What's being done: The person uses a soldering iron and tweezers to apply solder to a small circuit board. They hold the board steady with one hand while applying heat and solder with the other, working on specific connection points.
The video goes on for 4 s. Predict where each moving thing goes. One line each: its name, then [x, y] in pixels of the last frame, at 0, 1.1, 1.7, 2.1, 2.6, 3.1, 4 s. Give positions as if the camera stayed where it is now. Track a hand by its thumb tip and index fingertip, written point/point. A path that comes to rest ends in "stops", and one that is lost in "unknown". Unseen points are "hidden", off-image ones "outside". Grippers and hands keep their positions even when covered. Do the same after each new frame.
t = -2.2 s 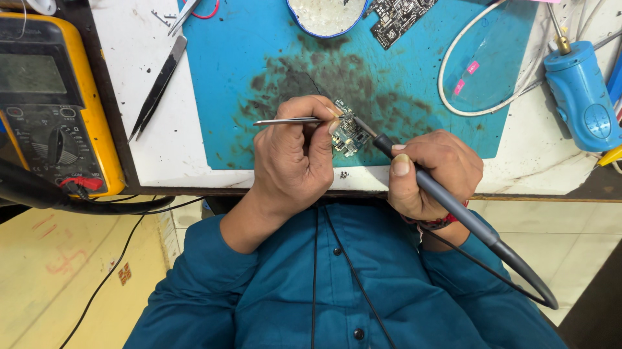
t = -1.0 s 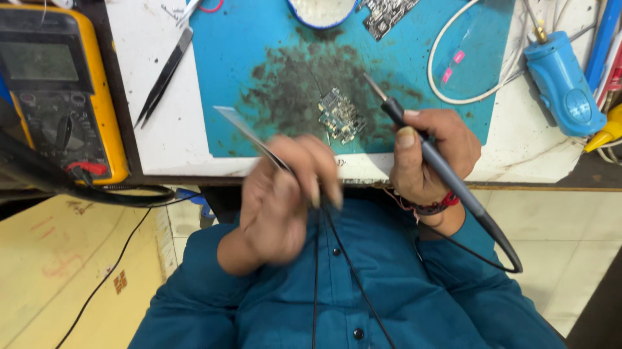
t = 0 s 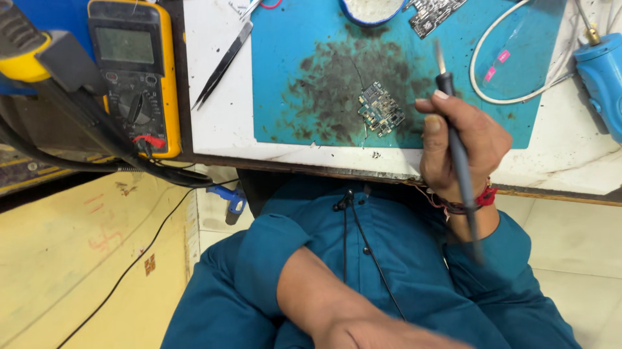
grey soldering iron: [458, 155] [466, 166] [455, 169] stops
silver metal tweezers: hidden [314, 92] [323, 102] stops
right hand: [428, 114]/[438, 96] [430, 129]/[436, 117] [420, 135]/[429, 138] [418, 136]/[431, 140] stops

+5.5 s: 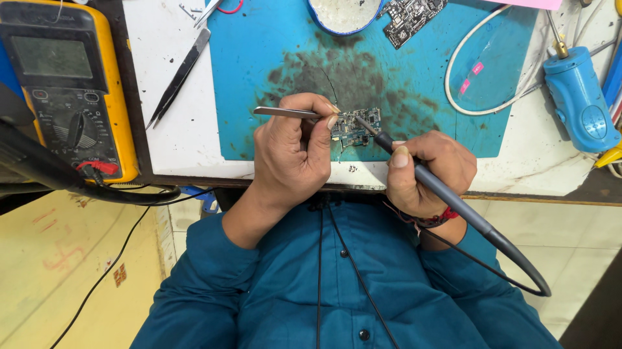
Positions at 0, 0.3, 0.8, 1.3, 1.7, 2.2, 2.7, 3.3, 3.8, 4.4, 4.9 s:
grey soldering iron: [431, 181] [428, 180] [430, 180] [424, 146] [421, 148] [419, 152] [420, 163] stops
silver metal tweezers: [294, 113] [293, 112] [296, 108] [308, 82] [305, 84] [306, 91] [299, 94] stops
left hand: [332, 114]/[325, 107] [332, 114]/[325, 106] [328, 112]/[324, 104] [333, 93]/[329, 84] [333, 92]/[327, 85] [333, 98]/[327, 91] [330, 101]/[325, 95] stops
right hand: [400, 143]/[408, 150] [398, 143]/[407, 150] [395, 142]/[400, 146] [395, 117]/[398, 119] [392, 117]/[395, 120] [393, 123]/[398, 128] [391, 130]/[395, 132] stops

